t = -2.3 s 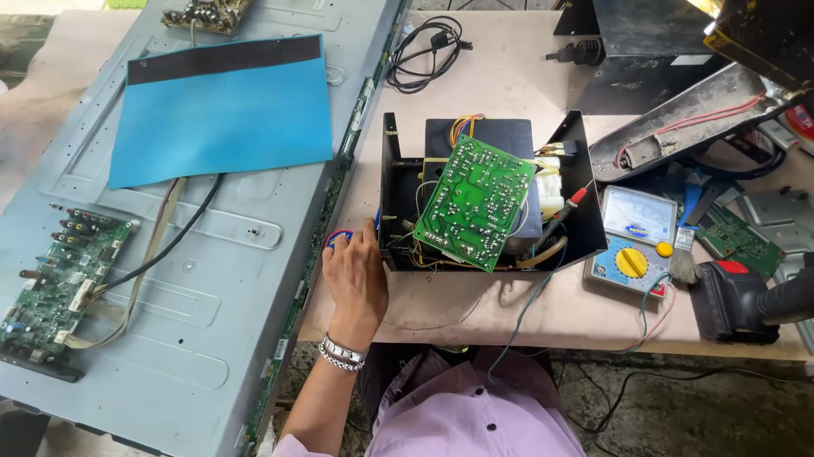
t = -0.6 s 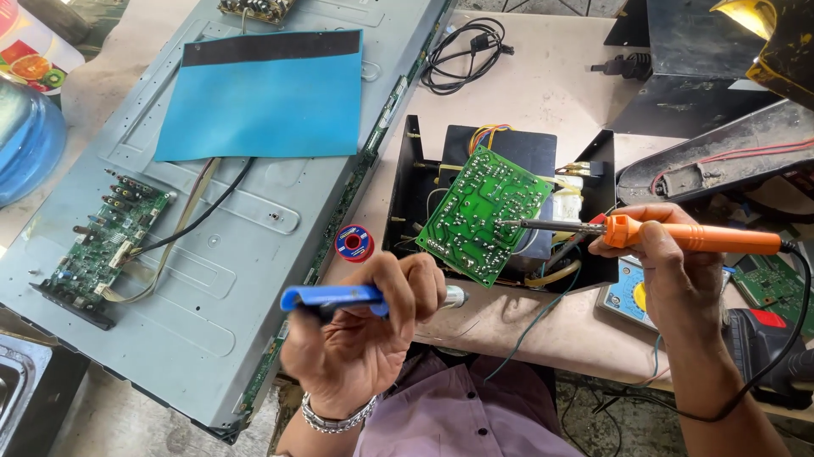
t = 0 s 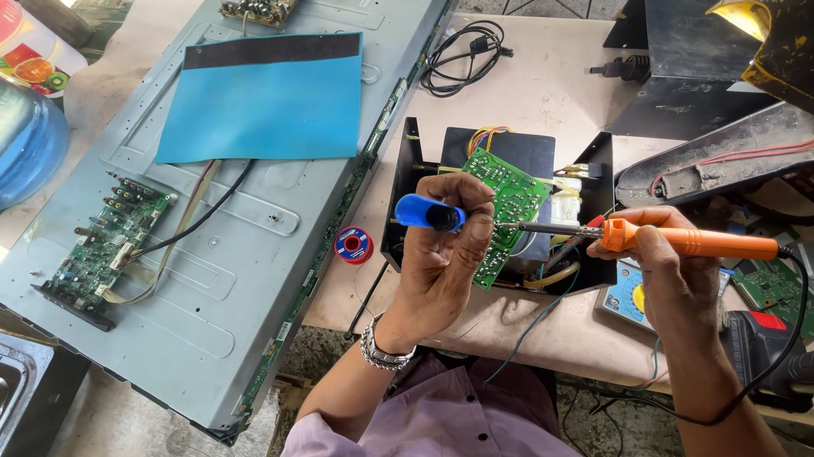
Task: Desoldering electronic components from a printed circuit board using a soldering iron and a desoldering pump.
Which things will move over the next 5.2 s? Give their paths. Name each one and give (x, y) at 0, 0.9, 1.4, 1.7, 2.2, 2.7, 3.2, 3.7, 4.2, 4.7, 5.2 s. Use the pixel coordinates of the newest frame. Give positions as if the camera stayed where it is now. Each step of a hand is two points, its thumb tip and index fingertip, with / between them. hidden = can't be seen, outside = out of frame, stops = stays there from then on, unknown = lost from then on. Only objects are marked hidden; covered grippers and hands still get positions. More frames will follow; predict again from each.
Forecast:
blue desoldering pump: (439, 216) (450, 209) (469, 222) (400, 253) (378, 258) (432, 205) (440, 228) (404, 239) (447, 209) (408, 233) (418, 231)
left hand: (481, 223)/(480, 198) (494, 217)/(494, 192) (510, 221)/(515, 212) (453, 235)/(450, 251) (375, 259)/(412, 266) (476, 216)/(482, 192) (489, 223)/(499, 213) (411, 244)/(443, 252) (493, 219)/(503, 194) (403, 252)/(450, 245) (428, 234)/(451, 243)
right hand: (640, 232)/(614, 224) (638, 234)/(613, 226) (649, 235)/(634, 223) (650, 232)/(629, 223) (637, 229)/(613, 223) (638, 230)/(614, 224) (654, 226)/(627, 221) (638, 229)/(612, 224) stops

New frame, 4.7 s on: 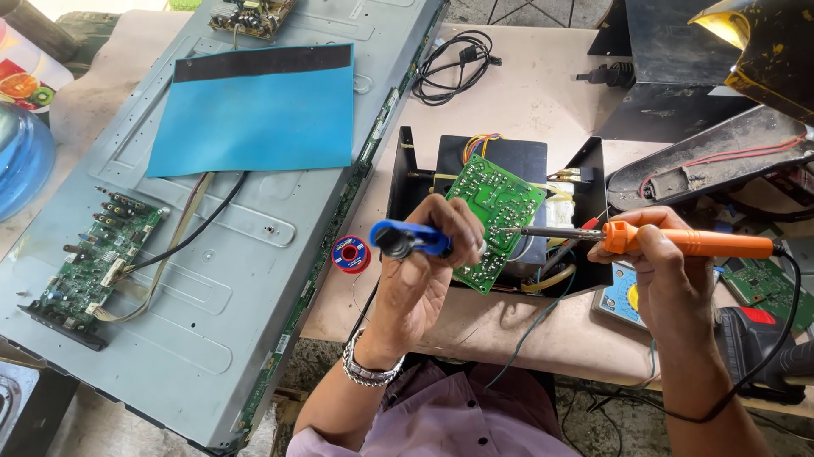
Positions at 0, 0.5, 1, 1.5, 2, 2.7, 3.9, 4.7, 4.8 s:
blue desoldering pump: (422, 240) (430, 237) (463, 216) (415, 238) (435, 217) (409, 259) (391, 258) (454, 208) (450, 212)
left hand: (420, 259)/(461, 250) (441, 240)/(461, 249) (507, 218)/(517, 206) (417, 237)/(453, 237) (481, 221)/(484, 193) (359, 284)/(458, 279) (328, 305)/(438, 279) (503, 214)/(503, 189) (493, 212)/(506, 198)

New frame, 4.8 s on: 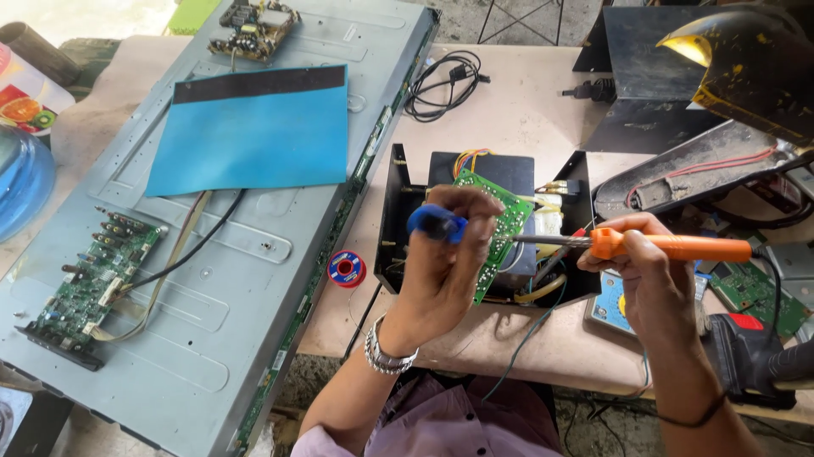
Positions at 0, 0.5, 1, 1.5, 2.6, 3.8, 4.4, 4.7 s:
orange soldering iron: (632, 245) (650, 263) (568, 208) (525, 127) (484, 207) (569, 256) (567, 276) (571, 297)
blue desoldering pump: (440, 225) (296, 170) hidden hidden hidden (372, 245) stops
green circuit board with coloured wires: (493, 231) (493, 231) (480, 236) (454, 176) (455, 148) (425, 197) (476, 242) (476, 267)
left hand: (480, 224)/(493, 210) (312, 190)/(295, 165) (465, 289)/(483, 253) (369, 208)/(381, 187) (372, 230)/(401, 199) (431, 278)/(464, 257) (425, 335)/(411, 313) (458, 302)/(454, 275)
right hand: (627, 238)/(604, 232) (631, 290)/(637, 245) (535, 235)/(535, 231) (480, 167)/(491, 137) (429, 216)/(449, 208) (498, 257)/(534, 265) (504, 280)/(533, 297) (505, 295)/(534, 318)

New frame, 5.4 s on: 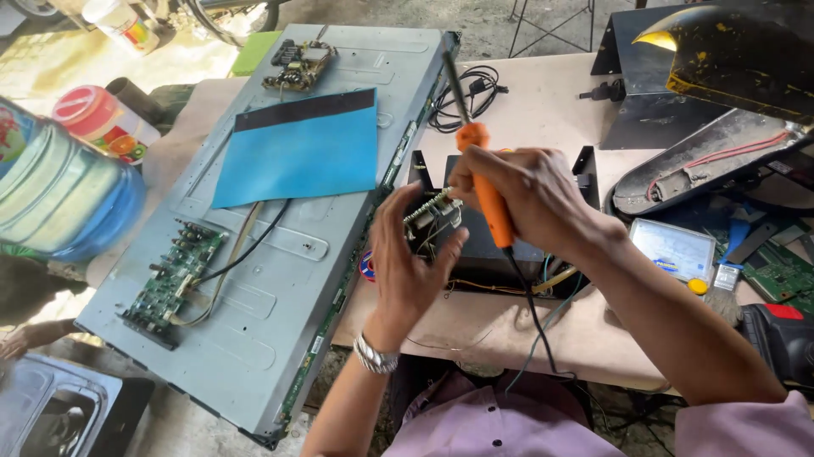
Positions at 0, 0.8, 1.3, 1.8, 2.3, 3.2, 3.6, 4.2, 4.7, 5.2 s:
orange soldering iron: (480, 159) (450, 124) (449, 128) (450, 128) (532, 178) (578, 219) (572, 212) (574, 224) (615, 248) (589, 316)
green circuit board with coloured wires: (435, 218) (416, 179) (416, 179) (413, 179) (468, 212) (486, 234) (492, 231) (491, 234) (487, 228) (487, 228)
solder wire from red spool: (429, 344) (429, 344) (429, 344) (429, 344) (429, 344) (429, 344) (429, 344) (429, 344) (429, 344) (402, 338)
left hand: (461, 231)/(414, 184) (428, 193)/(399, 174) (426, 185)/(398, 179) (425, 184)/(399, 182) (469, 230)/(448, 219) (482, 264)/(491, 249) (475, 267)/(466, 245) (457, 283)/(437, 253) (353, 254)/(351, 237) (421, 362)/(443, 358)
right hand: (462, 192)/(465, 185) (423, 177)/(427, 146) (420, 171)/(426, 149) (416, 169)/(422, 149) (494, 219)/(502, 201) (532, 255)/(542, 242) (524, 242)/(533, 225) (531, 254)/(544, 230) (611, 295)/(615, 241) (544, 339)/(554, 330)

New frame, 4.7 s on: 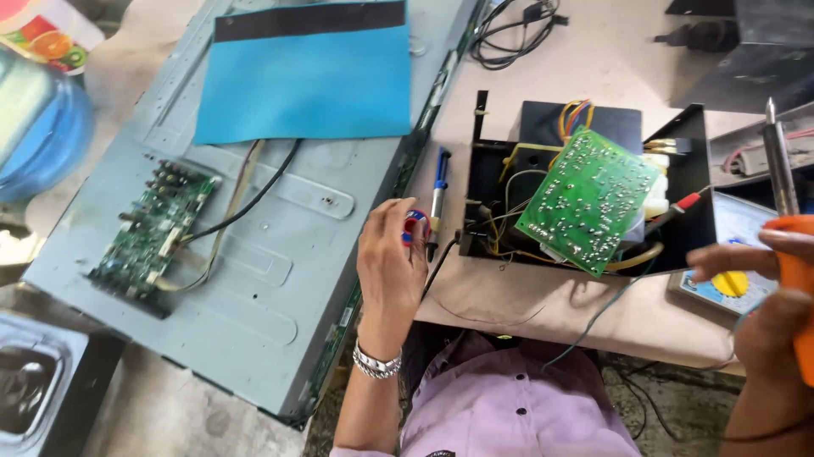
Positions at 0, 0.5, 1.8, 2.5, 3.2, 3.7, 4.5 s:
orange soldering iron: (795, 248) (746, 327) outside outside outside outside outside
solder wire from red spool: (477, 322) (454, 314) (547, 224) (633, 220) stops
left hand: (415, 221)/(411, 199) (470, 340)/(498, 338) (592, 226)/(584, 227) (598, 234)/(592, 236) stops
right hand: (809, 312)/(770, 234) (675, 346)/(694, 337) outside outside/(802, 181) outside/(775, 185) outside/(775, 185) (803, 186)/(767, 203)

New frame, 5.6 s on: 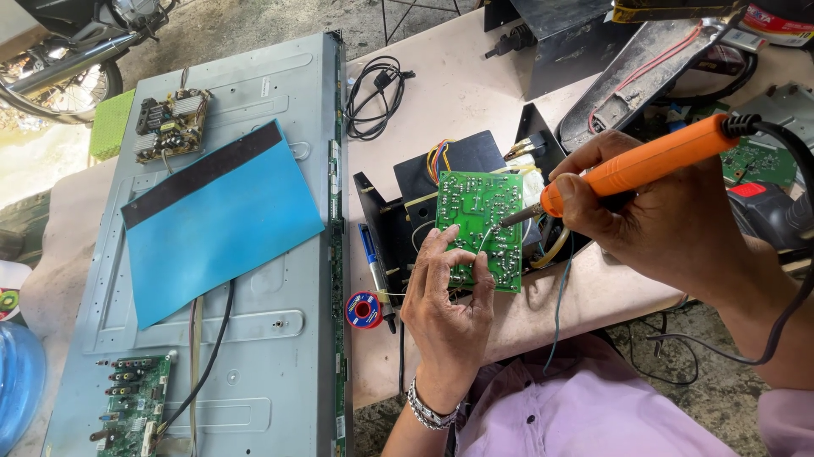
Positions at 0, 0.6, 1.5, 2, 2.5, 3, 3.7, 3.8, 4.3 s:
orange soldering iron: (610, 175) (672, 243) (662, 210) (633, 132) (644, 142) (599, 101) (591, 102) (584, 105) (625, 132)
left hand: (477, 258)/(472, 263) (468, 249)/(464, 254) (473, 264)/(473, 260) (471, 257)/(469, 256) (469, 256)/(470, 258) (477, 258)/(473, 236) (484, 260)/(483, 261) (484, 260)/(485, 260) (483, 253)/(484, 252)
right hand: (567, 181)/(568, 183) (657, 228)/(638, 208) (653, 199)/(631, 204) (623, 113)/(618, 148) (627, 122)/(618, 151) (584, 100)/(590, 56) (587, 94)/(567, 119) (574, 95)/(558, 126) (618, 123)/(585, 141)

